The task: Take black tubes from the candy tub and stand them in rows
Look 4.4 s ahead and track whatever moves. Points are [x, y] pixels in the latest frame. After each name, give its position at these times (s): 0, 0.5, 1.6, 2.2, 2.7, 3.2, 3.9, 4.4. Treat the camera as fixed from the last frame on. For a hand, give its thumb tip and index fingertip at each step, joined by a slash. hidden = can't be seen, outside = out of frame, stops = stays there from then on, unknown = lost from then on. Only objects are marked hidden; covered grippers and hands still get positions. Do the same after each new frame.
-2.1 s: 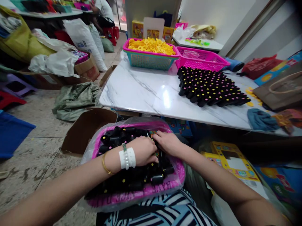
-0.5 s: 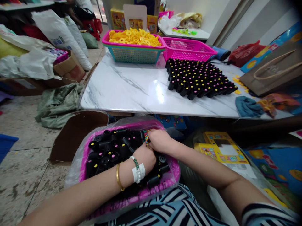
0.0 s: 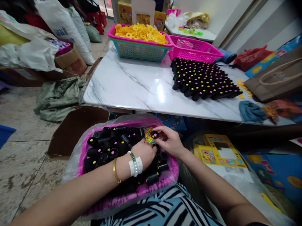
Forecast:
black tube with pink dot: [155, 134] [174, 99] stops
black tube with pink dot: hidden hidden hidden [158, 133] [162, 134] [160, 132] [165, 133] [188, 103]
left hand: [153, 153]/[153, 152] [152, 149]/[152, 147] [151, 153]/[144, 156] [150, 139]/[147, 138] [153, 135]/[152, 135] [157, 137]/[159, 132] [156, 133]/[155, 129] [150, 141]/[147, 140]
right hand: [158, 139]/[155, 131] [172, 105]/[175, 98] [152, 137]/[151, 138] [161, 137]/[158, 130] [165, 137]/[161, 129] [161, 136]/[160, 129] [165, 137]/[165, 129] [186, 106]/[189, 100]

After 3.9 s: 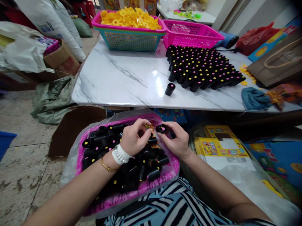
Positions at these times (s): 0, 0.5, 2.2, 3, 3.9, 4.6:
black tube with pink dot: [161, 129] [185, 94] [182, 91] stops
black tube with pink dot: hidden hidden hidden [152, 137] [152, 137] [174, 123]
left hand: [151, 130]/[150, 125] [147, 137]/[145, 136] [144, 132]/[142, 131] [144, 132]/[144, 130] [143, 134]/[142, 132] [147, 137]/[149, 132]
right hand: [161, 133]/[161, 124] [182, 98]/[185, 91] unknown

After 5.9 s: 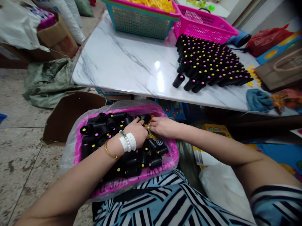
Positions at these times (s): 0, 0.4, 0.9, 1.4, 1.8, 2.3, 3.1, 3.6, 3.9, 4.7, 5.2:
black tube with pink dot: [156, 126] [156, 133] [156, 130] [157, 127] [157, 132] [156, 139] [157, 131] [163, 127] [167, 130] [163, 136] [209, 93]
left hand: [144, 140]/[144, 141] [142, 139]/[143, 141] [142, 139]/[143, 141] [144, 139]/[144, 140] [142, 139]/[143, 142] [143, 139]/[145, 142] [146, 138]/[148, 138] [153, 130]/[150, 133] [153, 129]/[150, 131] [153, 130]/[152, 130] [151, 129]/[153, 129]
right hand: [153, 132]/[154, 133] [160, 133]/[152, 131] [152, 132]/[150, 132] [161, 130]/[154, 125] [152, 136]/[153, 137] [160, 135]/[152, 134] [160, 136]/[155, 128] [165, 132]/[163, 123] [170, 134]/[167, 127] [168, 140]/[164, 132] [209, 96]/[213, 89]

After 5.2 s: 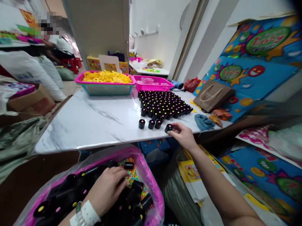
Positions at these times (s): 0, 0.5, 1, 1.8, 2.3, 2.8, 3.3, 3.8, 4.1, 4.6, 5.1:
black tube with pink dot: [142, 124] [142, 124] [142, 124] [142, 124] [142, 124] [142, 124] [142, 124] [151, 124] [157, 124] [168, 124] [172, 125]
black tube with pink dot: [151, 124] [151, 124] [151, 124] [151, 124] [151, 124] [151, 124] [151, 124] [158, 126] [162, 125] [174, 125] [177, 120]
black tube with pink dot: [158, 124] [158, 124] [158, 124] [158, 124] [158, 124] [158, 124] [158, 124] [158, 124] [164, 121] hidden hidden
black tube with pink dot: [168, 128] [165, 124] [165, 124] [165, 124] [165, 124] [165, 124] [165, 124] [168, 122] [169, 119] hidden hidden
black tube with yellow dot: hidden hidden hidden [135, 172] [137, 170] [179, 132] [185, 114] stops
left hand: [127, 179]/[130, 178] [127, 190]/[121, 192] [121, 185]/[117, 189] [129, 183]/[127, 179] [129, 182]/[128, 182] [127, 176]/[129, 174] [136, 135]/[131, 124] [157, 129]/[154, 123] [161, 129]/[159, 124] [172, 130]/[167, 124] [173, 130]/[170, 125]
right hand: [168, 131]/[169, 125] [141, 172]/[137, 171] [128, 178]/[130, 178] [140, 171]/[131, 168] [139, 177]/[135, 165] [177, 137]/[178, 131] [184, 122]/[187, 116] [166, 130]/[171, 118] [168, 127]/[172, 117] [176, 128]/[181, 119] [181, 123]/[182, 120]

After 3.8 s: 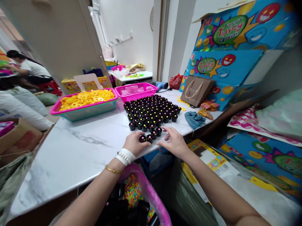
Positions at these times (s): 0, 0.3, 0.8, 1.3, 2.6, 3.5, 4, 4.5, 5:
black tube with pink dot: [143, 139] [148, 137] [159, 134] [164, 134] [162, 128] [162, 129] [163, 128] [166, 128] [172, 123]
black tube with pink dot: [150, 138] [154, 136] [165, 133] [168, 126] hidden hidden hidden hidden hidden
left hand: [149, 143]/[145, 136] [154, 141]/[151, 135] [164, 139]/[159, 133] [166, 139]/[161, 134] [165, 133]/[162, 137] [162, 132]/[159, 131] [164, 134]/[161, 132] stops
right hand: [159, 142]/[161, 127] [160, 138]/[161, 126] [168, 136]/[171, 125] [172, 129]/[173, 125] [177, 119]/[179, 117] [173, 120]/[176, 119] [166, 123]/[170, 121] [174, 120]/[177, 123] [170, 125]/[172, 125]

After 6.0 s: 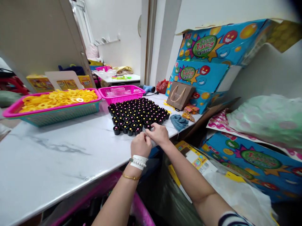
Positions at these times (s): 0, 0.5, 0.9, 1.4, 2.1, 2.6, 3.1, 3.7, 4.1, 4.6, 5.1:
black tube with pink dot: hidden hidden hidden hidden [122, 224] outside outside [122, 212] [124, 207] [158, 128] hidden
black tube with yellow dot: hidden hidden hidden hidden hidden hidden hidden hidden hidden outside [115, 218]
left hand: [145, 138]/[146, 137] [148, 145]/[149, 145] outside/[106, 224] outside outside outside outside/[115, 224] outside outside/[125, 220] outside/[121, 213] outside/[108, 213]
right hand: [148, 129]/[151, 128] [153, 132]/[156, 136] [136, 204]/[136, 205] [124, 225]/[123, 221] outside/[127, 219] outside outside [126, 210]/[116, 212] [127, 219]/[124, 200] [158, 131]/[162, 126] [128, 208]/[125, 189]

